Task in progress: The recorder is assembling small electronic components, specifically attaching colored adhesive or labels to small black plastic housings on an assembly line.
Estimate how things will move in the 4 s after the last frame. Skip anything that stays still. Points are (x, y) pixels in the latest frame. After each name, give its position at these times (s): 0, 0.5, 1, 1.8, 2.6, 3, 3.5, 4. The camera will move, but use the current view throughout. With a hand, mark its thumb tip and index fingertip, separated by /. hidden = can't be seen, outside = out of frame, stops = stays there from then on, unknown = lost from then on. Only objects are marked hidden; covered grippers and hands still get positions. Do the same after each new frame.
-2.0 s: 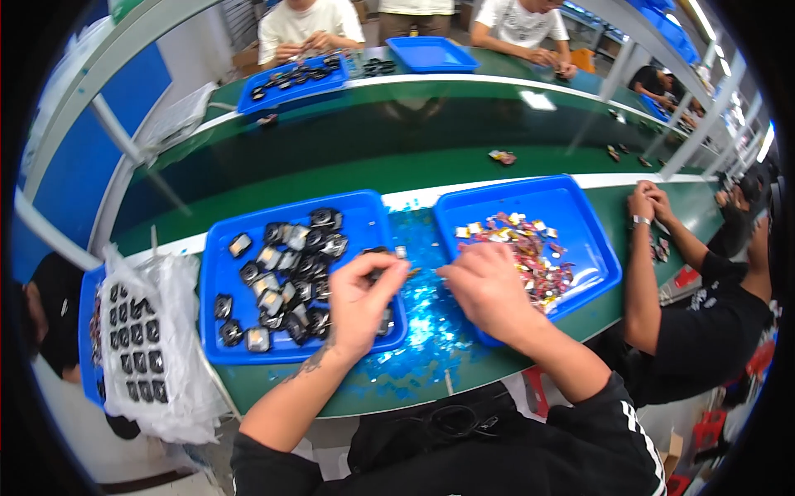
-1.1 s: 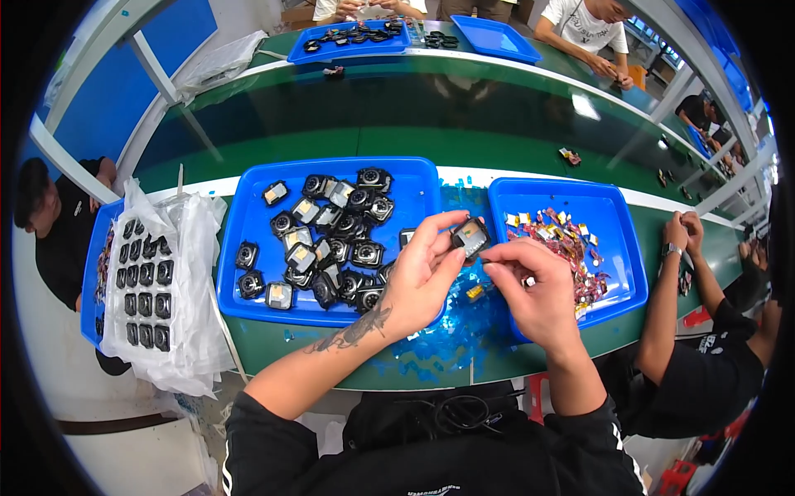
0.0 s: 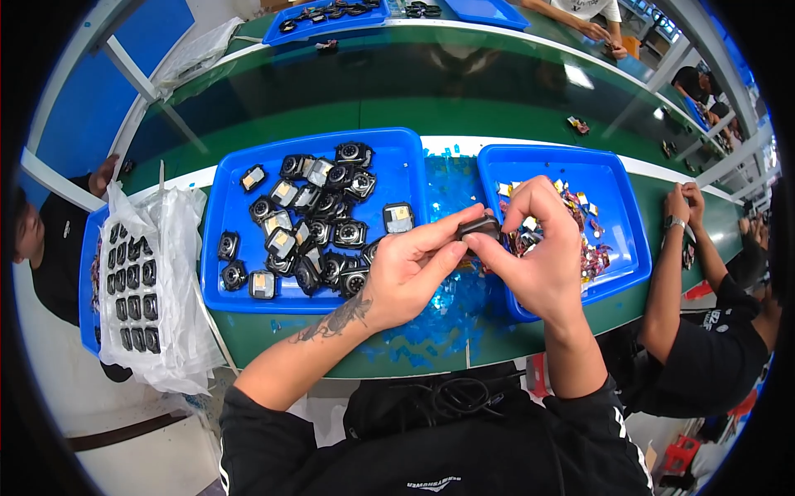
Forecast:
black plastic camera housing: (478, 229) (465, 211) (471, 231) (474, 232) (475, 215) (465, 120) (539, 114) (539, 114)
red circuit board with wired battery: (478, 258) (480, 243) (486, 259) (485, 241) (481, 218) (458, 114) (534, 109) (534, 109)
black plastic camera housing: (340, 176) (340, 176) (340, 176) (340, 176) (340, 176) (340, 176) (371, 190) (400, 204)
left hand: (460, 250)/(474, 208) (452, 229)/(456, 182) (468, 260)/(481, 237) (472, 260)/(480, 221) (470, 243)/(458, 192) (502, 319)/(524, 301) (436, 254)/(369, 213) (417, 200)/(423, 193)
right hand: (480, 238)/(516, 230) (500, 252)/(503, 221) (503, 262)/(498, 243) (488, 252)/(505, 229) (484, 231)/(491, 188) (467, 122)/(474, 110) (336, 180)/(342, 173) (559, 176)/(572, 177)

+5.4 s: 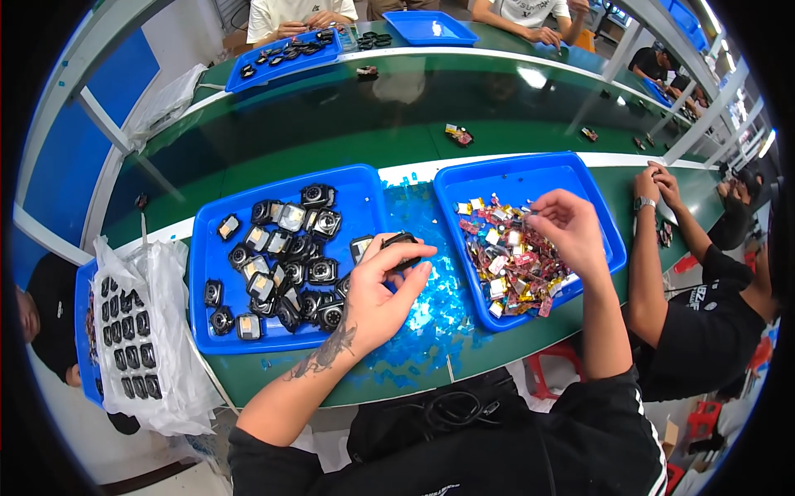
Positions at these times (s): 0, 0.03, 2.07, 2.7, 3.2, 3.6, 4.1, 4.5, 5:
black plastic camera housing: (400, 249) (399, 251) (414, 271) (421, 253) (423, 258) (424, 254) (408, 258) (421, 269) (423, 269)
red circuit board with wired battery: (527, 221) (528, 220) (422, 295) (402, 296) (409, 298) (418, 289) (416, 284) (425, 281) (414, 278)
left hand: (425, 270)/(432, 252) (426, 270)/(432, 252) (443, 289)/(449, 281) (429, 276)/(431, 227) (430, 282)/(433, 231) (425, 275)/(417, 219) (432, 280)/(445, 257) (436, 295)/(441, 282) (437, 286)/(448, 255)
right hand: (536, 213)/(540, 201) (541, 213)/(545, 201) (457, 276)/(455, 263) (442, 267)/(443, 256) (442, 265)/(447, 263) (442, 263)/(466, 255) (458, 283)/(459, 274) (462, 291)/(466, 273) (451, 277)/(464, 252)

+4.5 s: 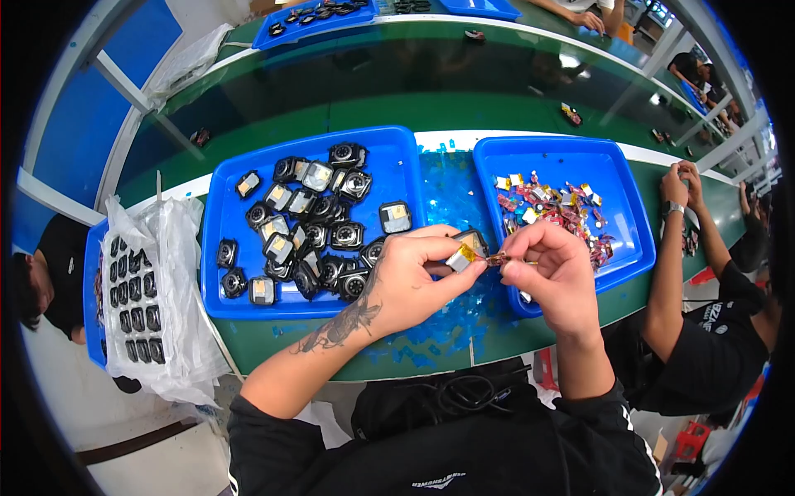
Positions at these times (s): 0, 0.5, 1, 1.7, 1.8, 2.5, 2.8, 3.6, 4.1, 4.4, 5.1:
black plastic camera housing: (468, 243) (475, 246) (444, 168) (508, 91) stops
red circuit board with wired battery: (482, 259) (468, 255) (435, 180) (501, 90) stops
black plastic camera housing: (355, 185) (355, 185) (355, 185) (377, 195) (380, 196) (399, 206) (414, 205) (430, 212) (452, 225) (437, 215) (457, 233)
red circuit board with wired battery: hidden hidden hidden hidden hidden hidden hidden (536, 200) (489, 254) (480, 234) (483, 265)
left hand: (470, 272)/(477, 259) (473, 262)/(488, 231) (463, 243)/(407, 166) (476, 276)/(487, 246) (476, 271)/(485, 241) (407, 196)/(420, 192) (418, 208)/(417, 178) (454, 232)/(461, 204) (479, 263)/(475, 249) (464, 241)/(466, 235) (472, 251)/(485, 229)
right hand: (499, 271)/(506, 253) (487, 254)/(504, 229) (475, 169)/(474, 142) (353, 183)/(365, 161) (350, 192)/(361, 165) (519, 166)/(522, 152) (534, 198)/(537, 181) (539, 189)/(547, 187) (494, 249)/(500, 241) (499, 252)/(500, 242) (507, 250)/(503, 236)

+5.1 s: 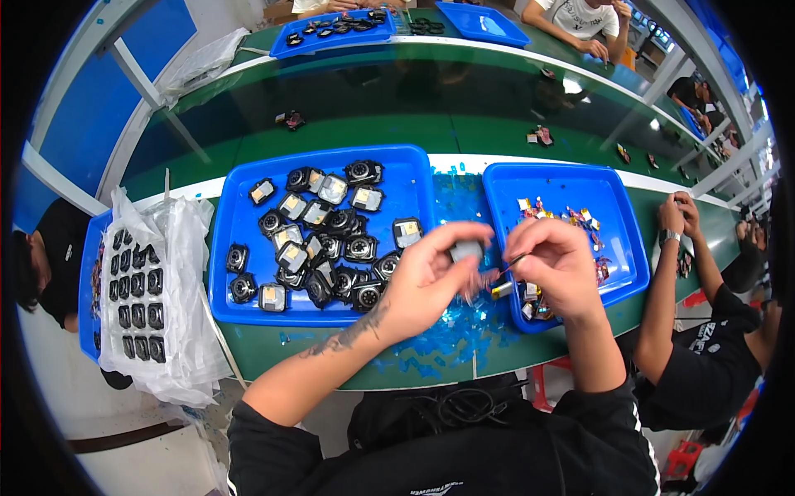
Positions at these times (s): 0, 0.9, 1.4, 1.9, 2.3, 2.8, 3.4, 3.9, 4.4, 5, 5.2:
black plastic camera housing: (466, 250) (473, 228) (481, 233) (491, 240) (501, 242) (485, 231) (481, 237) (494, 249) (471, 189) (489, 127) (524, 133)
red circuit board with wired battery: (492, 280) (494, 258) (483, 259) (488, 261) (493, 262) (498, 263) (491, 260) (488, 258) (464, 197) (481, 122) (519, 129)
left hand: (481, 267)/(494, 247) (463, 244)/(469, 204) (473, 256)/(482, 216) (474, 267)/(483, 223) (474, 262)/(486, 222) (473, 266)/(493, 238) (480, 271)/(488, 245) (483, 270)/(491, 226) (466, 254)/(443, 188) unknown
right hand: (514, 267)/(512, 254) (493, 251)/(495, 241) (486, 252)/(490, 241) (488, 254)/(501, 255) (490, 249)/(517, 223) (506, 264)/(503, 254) (491, 267)/(507, 250) (493, 261)/(515, 256) (487, 196)/(490, 161) (487, 126)/(493, 116) (392, 177)/(382, 152)

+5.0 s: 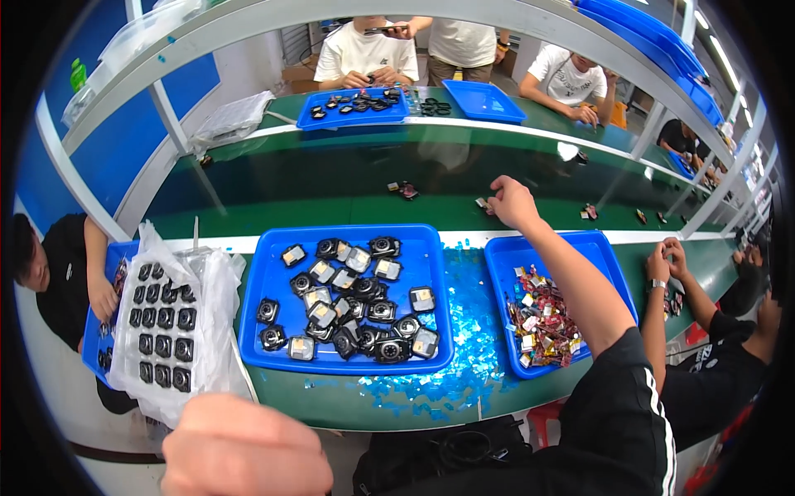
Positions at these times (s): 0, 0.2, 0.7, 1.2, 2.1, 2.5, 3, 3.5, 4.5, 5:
black plastic camera housing: (489, 207) (517, 216) stops
red circuit board with wired battery: (483, 203) (513, 214) stops
black plastic camera housing: (385, 247) (385, 247) (408, 262) (444, 288) (469, 303) (470, 312) (475, 323) (468, 316) (471, 321) (479, 325)
red circuit board with wired battery: hidden hidden hidden (527, 277) (499, 324) (519, 322) (503, 332) (502, 331) (502, 338) (503, 338)
right hand: (488, 204)/(493, 193) (407, 251)/(399, 229) (403, 266)/(404, 273) (533, 275)/(533, 267) (498, 329)/(502, 318) (498, 323)/(496, 305) (493, 334)/(498, 325) (495, 336)/(502, 332) (497, 335)/(502, 332) (505, 332)/(510, 316)

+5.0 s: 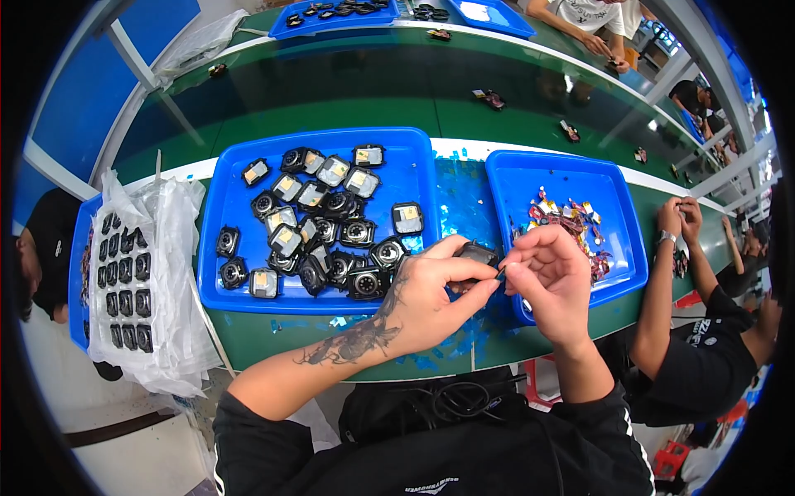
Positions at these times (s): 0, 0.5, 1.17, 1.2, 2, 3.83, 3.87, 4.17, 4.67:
black plastic camera housing: (478, 255) (474, 256) (460, 249) (459, 240) (451, 243) (484, 238) stops
red circuit board with wired battery: (507, 275) (513, 278) (486, 273) (494, 267) (486, 272) (488, 270) (488, 270) (485, 274) (480, 278)
left hand: (487, 289)/(490, 274) (487, 287)/(487, 274) (481, 277)/(489, 265) (472, 265)/(476, 248) (456, 238)/(451, 219) (474, 266)/(481, 220) stops
right hand: (510, 268)/(518, 248) (506, 273)/(511, 267) (511, 268)/(516, 251) (519, 267)/(525, 251) (491, 268)/(493, 259) (492, 257)/(495, 245) (492, 256)/(494, 244) (489, 252)/(491, 241) (487, 255)/(493, 247)

